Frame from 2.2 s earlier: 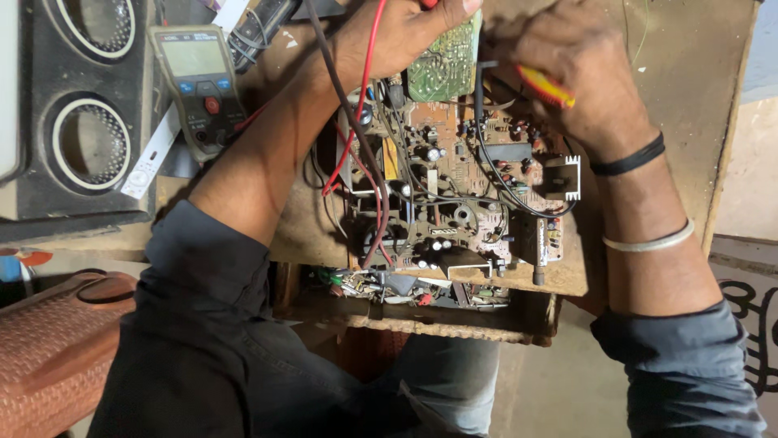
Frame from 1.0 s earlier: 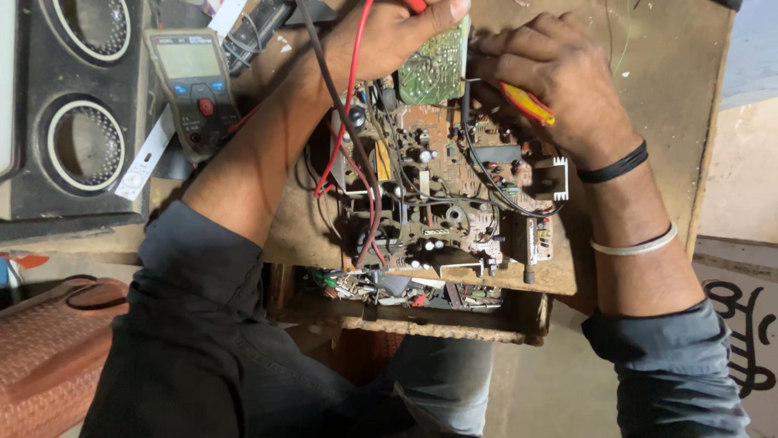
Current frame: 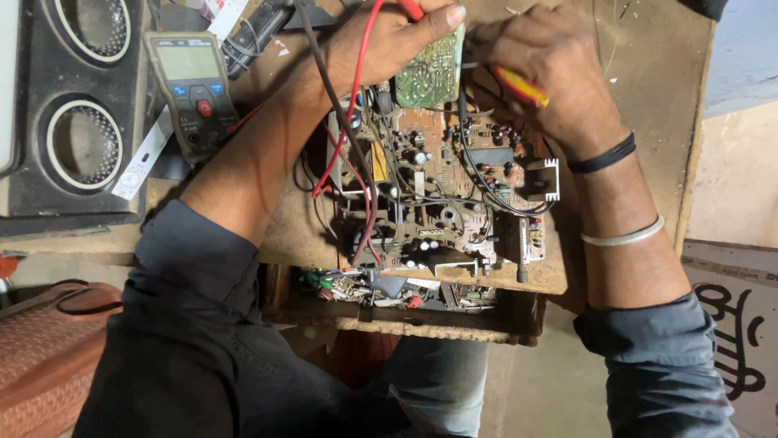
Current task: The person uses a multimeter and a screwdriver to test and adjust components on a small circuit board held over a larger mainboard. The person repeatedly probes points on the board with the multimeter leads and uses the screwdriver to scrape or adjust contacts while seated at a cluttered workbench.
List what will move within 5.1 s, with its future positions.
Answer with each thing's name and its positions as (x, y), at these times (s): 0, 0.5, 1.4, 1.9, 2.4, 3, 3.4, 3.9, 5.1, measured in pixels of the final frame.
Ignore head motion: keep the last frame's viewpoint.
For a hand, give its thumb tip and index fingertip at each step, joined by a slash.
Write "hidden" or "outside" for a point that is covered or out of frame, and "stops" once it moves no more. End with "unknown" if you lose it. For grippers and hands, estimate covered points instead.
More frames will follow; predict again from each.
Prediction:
red and yellow screwdriver: (515, 83) (517, 87) (541, 64) (527, 65) (520, 84) (560, 70) (518, 92) (515, 86) (516, 95)
right hand: (496, 75)/(492, 62) (492, 74)/(491, 64) (501, 40)/(498, 39) (467, 55)/(479, 58) (467, 78)/(480, 72) (514, 57)/(505, 56) (480, 72)/(486, 69) (485, 65)/(485, 63) (484, 68)/(482, 57)

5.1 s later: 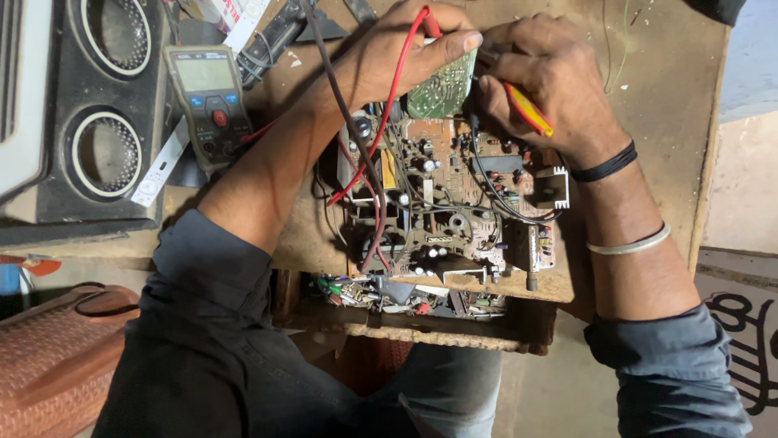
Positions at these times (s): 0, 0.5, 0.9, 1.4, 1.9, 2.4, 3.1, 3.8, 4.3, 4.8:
left hand: (476, 40)/(466, 41) (476, 39)/(468, 40) (477, 39)/(466, 44) (479, 39)/(466, 38) (475, 39)/(463, 43) (475, 42)/(454, 50) (481, 39)/(465, 41) (472, 39)/(458, 42) (479, 52)/(468, 46) (480, 63)/(470, 56)

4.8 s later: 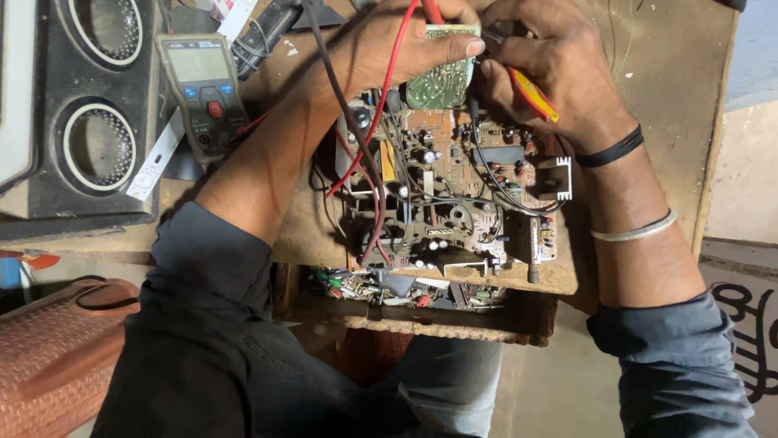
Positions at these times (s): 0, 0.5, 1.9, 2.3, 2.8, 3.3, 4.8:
red and yellow screwdriver: (529, 91) (528, 89) (548, 53) (557, 42) (552, 40) (539, 62) (578, 29)
left hand: (483, 48)/(472, 41) (482, 44)/(471, 41) (477, 17)/(442, 33) (478, 18)/(454, 35) (479, 19)/(446, 38) (476, 7)/(446, 21) (463, 51)/(463, 29)
right hand: (494, 73)/(494, 68) (493, 74)/(502, 72) (481, 72)/(529, 60) (488, 46)/(536, 49) (485, 52)/(530, 46) (474, 69)/(514, 62) (534, 52)/(530, 28)

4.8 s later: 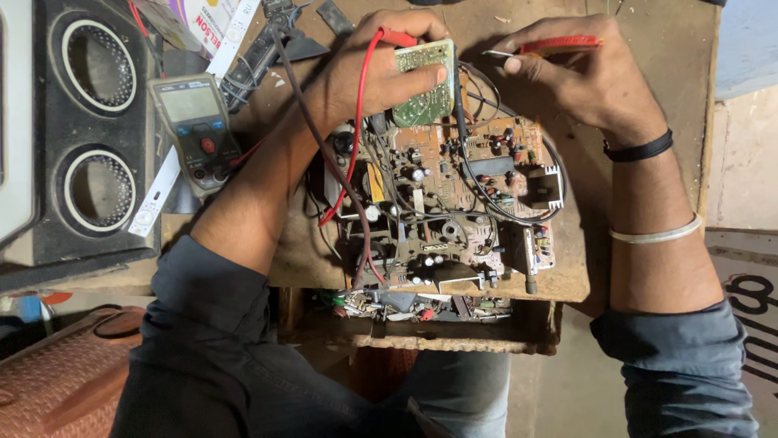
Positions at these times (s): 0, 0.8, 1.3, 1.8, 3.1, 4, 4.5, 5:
red and yellow screwdriver: (553, 45) (523, 30) (516, 67) (513, 72) (509, 64) (518, 63) (512, 67) (519, 73)
left hand: (442, 75)/(441, 54) (442, 76)/(441, 59) (444, 76)/(446, 60) (442, 76)/(443, 60) (442, 81)/(447, 60) (453, 72)/(457, 55) stops
right hand: (512, 70)/(506, 47) (501, 48)/(503, 33) (483, 68)/(473, 56) (475, 72)/(473, 63) (471, 72)/(469, 57) (500, 69)/(497, 51) (503, 74)/(494, 46) (498, 76)/(493, 51)

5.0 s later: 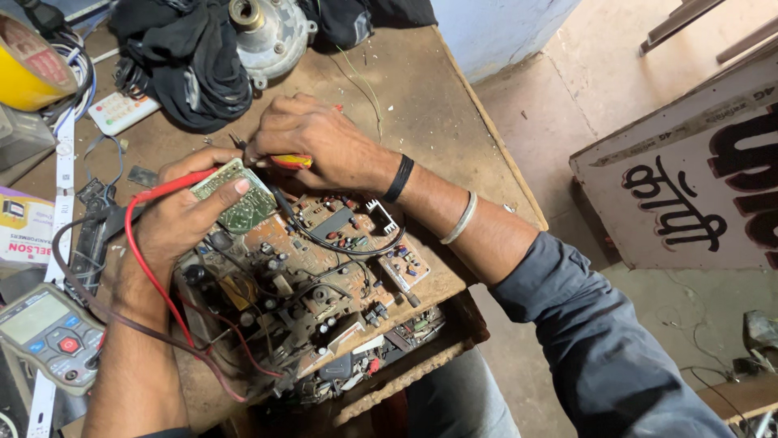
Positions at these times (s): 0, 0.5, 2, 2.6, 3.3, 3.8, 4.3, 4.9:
red and yellow screwdriver: (286, 161) (281, 161) (294, 164) (293, 162) (291, 156) (291, 154) (290, 157) (287, 145)
red multimeter probe with lead: (181, 184) (180, 189) (199, 191) (194, 189) (193, 182) (196, 184) (194, 184) (186, 189)
black multimeter probe with lead: (281, 201) (278, 206) (277, 211) (274, 212) (274, 207) (277, 206) (274, 208) (269, 213)

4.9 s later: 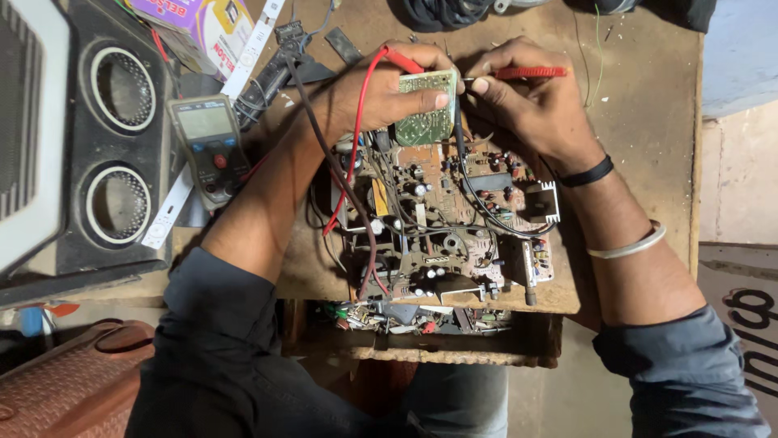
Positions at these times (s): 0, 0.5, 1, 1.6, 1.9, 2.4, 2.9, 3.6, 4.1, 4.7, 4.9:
small green circuit board: (427, 108) (428, 113) (428, 110) (423, 113) (422, 111) (423, 110) (423, 111) (426, 94) (406, 101) stops
red and yellow screwdriver: (523, 73) (527, 56) (515, 56) (518, 68) (518, 72) (515, 78) (514, 81) (528, 62) (508, 73) stops
red multimeter probe with lead: (405, 62) (403, 66) (406, 64) (401, 63) (404, 65) (401, 61) (396, 60) (380, 38) (365, 45) stops
black multimeter probe with lead: (458, 131) (460, 137) (461, 134) (456, 140) (455, 143) (454, 143) (450, 147) (458, 107) (435, 113) stops
left hand: (450, 100)/(458, 88) (445, 78)/(451, 86) (446, 78)/(455, 87) (442, 73)/(444, 81) (441, 75)/(442, 80) (441, 74)/(452, 83) (443, 72)/(456, 79) (435, 51)/(441, 63) (415, 58)/(419, 69) stops
right hand: (477, 83)/(478, 74) (479, 78)/(485, 68) (479, 75)/(485, 72) (473, 86)/(473, 78) (471, 90)/(473, 84) (473, 87)/(471, 82) (484, 89)/(476, 87) (512, 76)/(506, 62) (497, 89)/(495, 70) (490, 94)/(486, 76) (492, 90)/(490, 73)

